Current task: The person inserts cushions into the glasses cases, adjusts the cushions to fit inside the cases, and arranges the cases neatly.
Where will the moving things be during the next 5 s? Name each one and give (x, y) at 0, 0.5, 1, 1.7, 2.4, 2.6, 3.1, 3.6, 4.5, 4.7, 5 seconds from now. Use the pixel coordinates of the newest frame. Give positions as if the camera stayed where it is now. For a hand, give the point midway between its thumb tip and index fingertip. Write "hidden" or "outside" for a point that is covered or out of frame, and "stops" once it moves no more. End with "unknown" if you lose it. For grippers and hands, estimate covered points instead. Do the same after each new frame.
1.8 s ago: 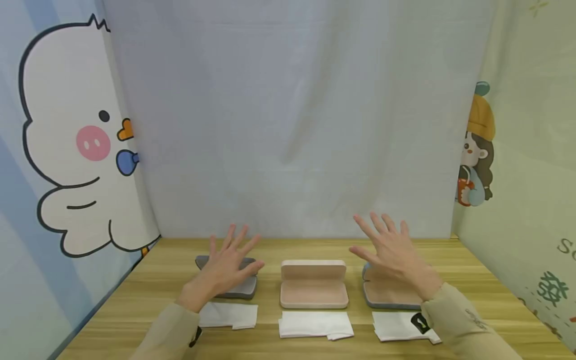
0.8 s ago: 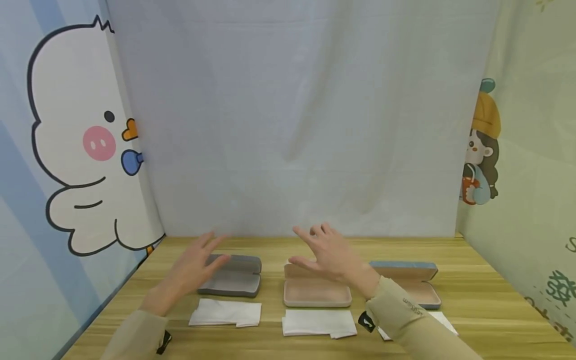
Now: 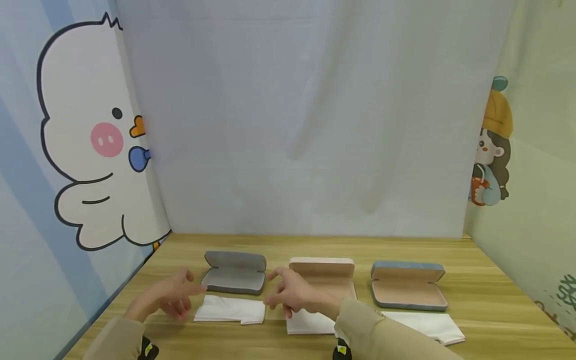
folded white cloth: (230, 310) (231, 310) (232, 310) (231, 305) (230, 277) (230, 273) (231, 276) stops
left hand: (202, 279) (205, 295) (205, 305) (205, 299) (206, 276) (206, 272) (207, 274) (204, 276) (207, 270) stops
right hand: (263, 284) (260, 306) (259, 308) (258, 305) (253, 279) (252, 274) (253, 276) (256, 277) (265, 263) (257, 264) (255, 272)

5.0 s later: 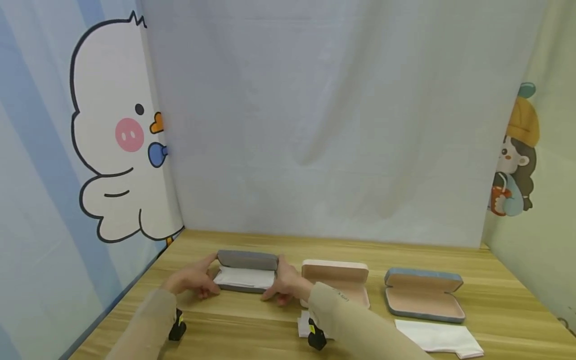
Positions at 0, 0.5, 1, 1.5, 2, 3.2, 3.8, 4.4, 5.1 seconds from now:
left hand: (220, 265) (218, 265) (217, 265) (218, 266) (221, 271) (222, 272) (221, 270) (225, 265) (258, 268)
right hand: (267, 272) (265, 276) (265, 276) (264, 275) (264, 275) (263, 274) (265, 271) (268, 264) (285, 269)

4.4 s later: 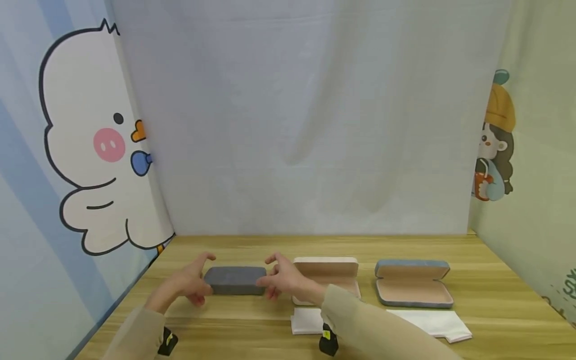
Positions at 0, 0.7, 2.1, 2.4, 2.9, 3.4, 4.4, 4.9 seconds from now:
folded white cloth: (308, 321) (308, 321) (308, 321) (329, 321) (329, 322) (326, 313) (326, 289) (325, 290)
left hand: (215, 270) (248, 270) (289, 312) (294, 316) (295, 321) (293, 313) (293, 290) (291, 284)
right hand: (259, 265) (276, 269) (349, 304) (351, 309) (348, 314) (345, 304) (344, 281) (345, 271)

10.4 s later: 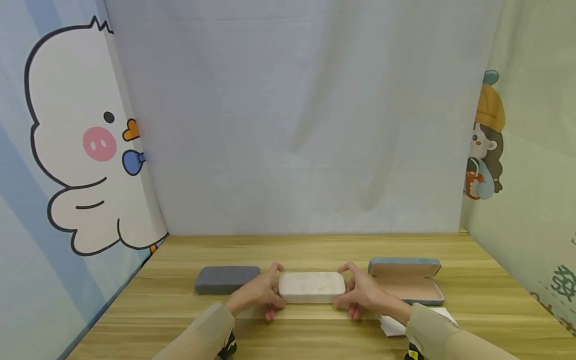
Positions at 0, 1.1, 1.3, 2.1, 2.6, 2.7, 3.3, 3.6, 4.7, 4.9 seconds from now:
folded white cloth: (394, 326) (394, 326) (418, 321) (416, 321) (413, 307) (411, 303) (405, 285) (405, 286) stops
left hand: (282, 279) (371, 311) (375, 312) (382, 325) (375, 308) (373, 304) (374, 287) (372, 287) (366, 288) (366, 283)
right hand: (329, 278) (413, 288) (428, 301) (432, 314) (429, 301) (428, 297) (421, 279) (420, 280) (422, 282) (425, 274)

